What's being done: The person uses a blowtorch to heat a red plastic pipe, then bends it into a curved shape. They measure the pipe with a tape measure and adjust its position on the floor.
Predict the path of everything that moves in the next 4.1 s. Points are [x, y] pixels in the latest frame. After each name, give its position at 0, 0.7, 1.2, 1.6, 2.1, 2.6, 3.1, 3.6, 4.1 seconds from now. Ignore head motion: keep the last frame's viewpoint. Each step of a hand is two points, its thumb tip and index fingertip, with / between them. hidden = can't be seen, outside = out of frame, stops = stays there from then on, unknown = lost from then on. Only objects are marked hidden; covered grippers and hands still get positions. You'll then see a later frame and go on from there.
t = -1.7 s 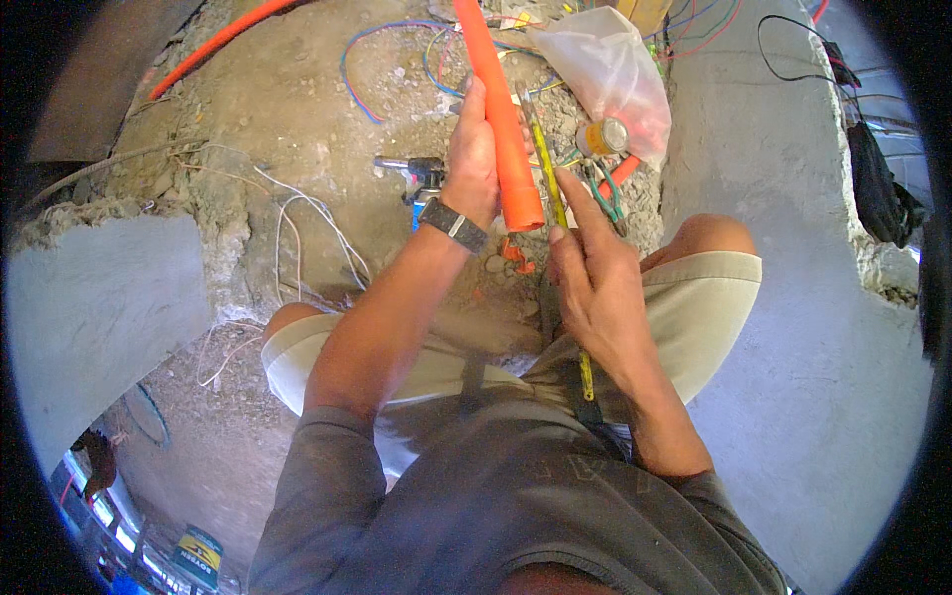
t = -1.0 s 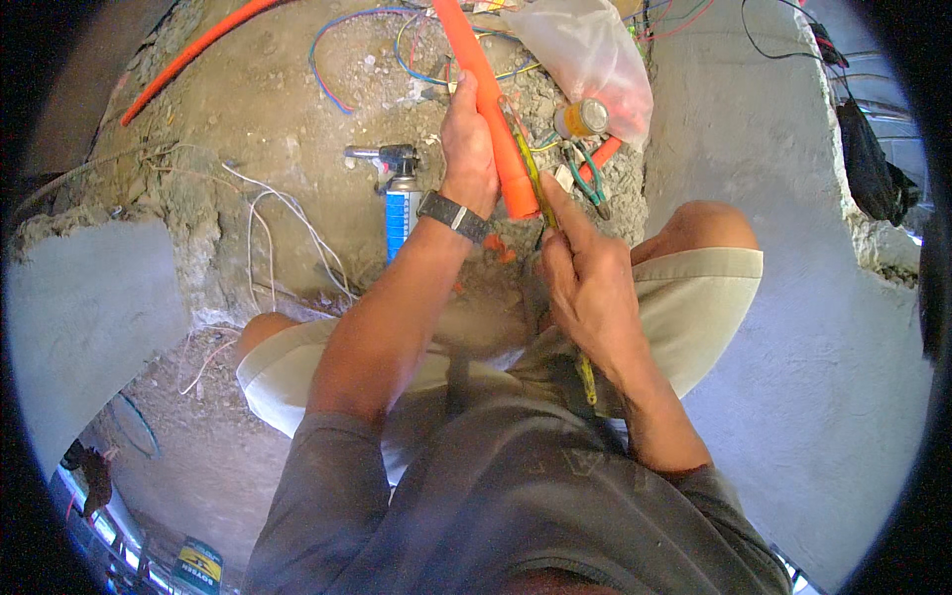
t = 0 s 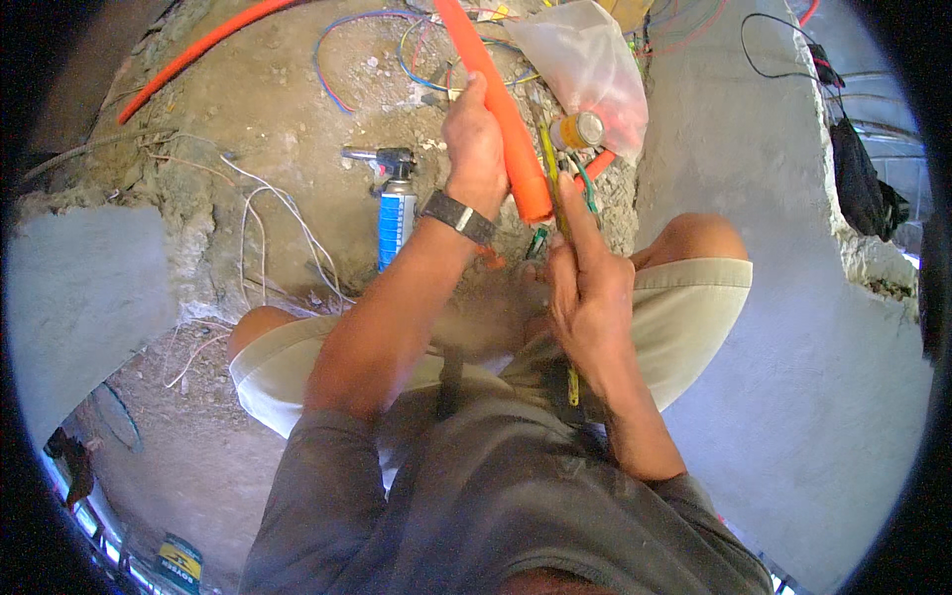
orange-red plastic pipe: [501, 107] [495, 101] [506, 111] [509, 121] [516, 127] [514, 124] stops
yellow hacksaw blade: [562, 231] [562, 234] [570, 239] [570, 258] [577, 253] [574, 262] [558, 240] [566, 260] [561, 241]
left hand: [474, 71]/[500, 82] [469, 72]/[498, 83] [475, 81]/[496, 85] [483, 91]/[501, 104] [488, 92]/[508, 100] [488, 92]/[506, 98] stops
right hand: [560, 249]/[569, 185] [564, 260]/[570, 195] [563, 251]/[573, 181] [572, 280]/[571, 214] [578, 260]/[575, 207] [570, 275]/[573, 215] [556, 252]/[563, 188] [567, 271]/[565, 218] [556, 256]/[565, 189]

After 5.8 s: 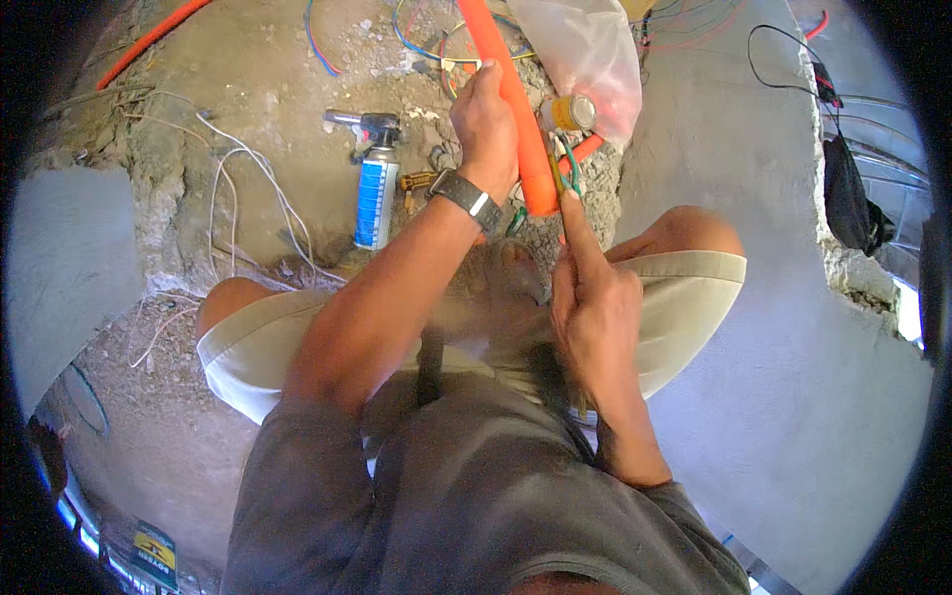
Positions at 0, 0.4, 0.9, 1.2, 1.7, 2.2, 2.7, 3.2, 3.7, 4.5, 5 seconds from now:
yellow hacksaw blade: [568, 250] [563, 215] [570, 244] [573, 253] [566, 246] [569, 232] [574, 257] [567, 226] [575, 260] [567, 226] [578, 270]
right hand: [560, 254]/[574, 187] [557, 224]/[569, 159] [564, 258]/[578, 194] [563, 270]/[576, 209] [559, 254]/[574, 186] [559, 241]/[576, 174] [561, 275]/[582, 207] [560, 244]/[577, 179] [568, 264]/[579, 201] [564, 241]/[577, 176] [563, 293]/[587, 222]

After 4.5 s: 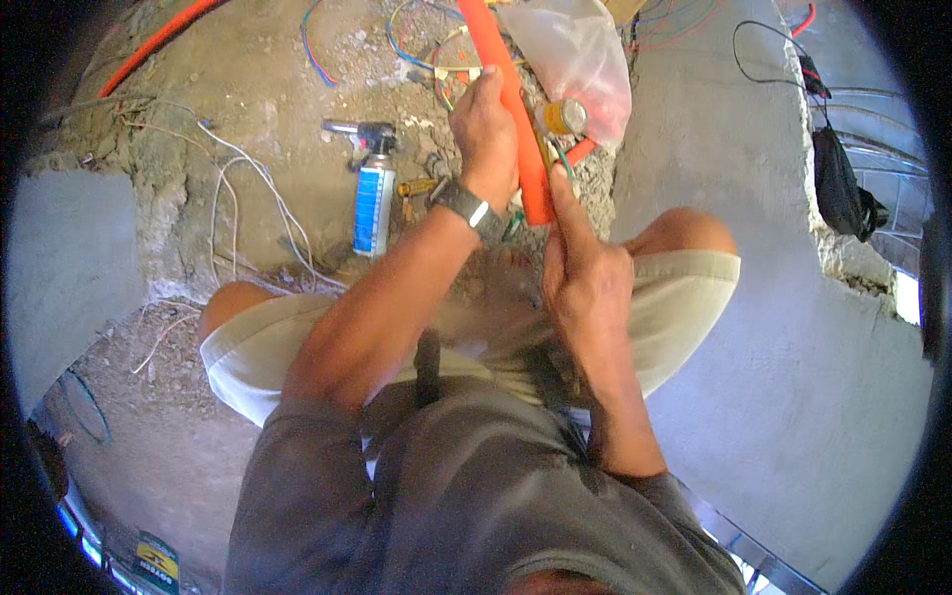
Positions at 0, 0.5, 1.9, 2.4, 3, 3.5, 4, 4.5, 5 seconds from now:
yellow hacksaw blade: [559, 228] [572, 270] [570, 271] [581, 270] [579, 271] [569, 267] [576, 269] [572, 263] [573, 282]
right hand: [557, 243]/[568, 178] [558, 292]/[579, 223] [565, 297]/[576, 233] [587, 301]/[589, 243] [583, 304]/[585, 240] [568, 301]/[573, 237] [575, 301]/[582, 235] [571, 292]/[573, 229] [571, 318]/[576, 257]

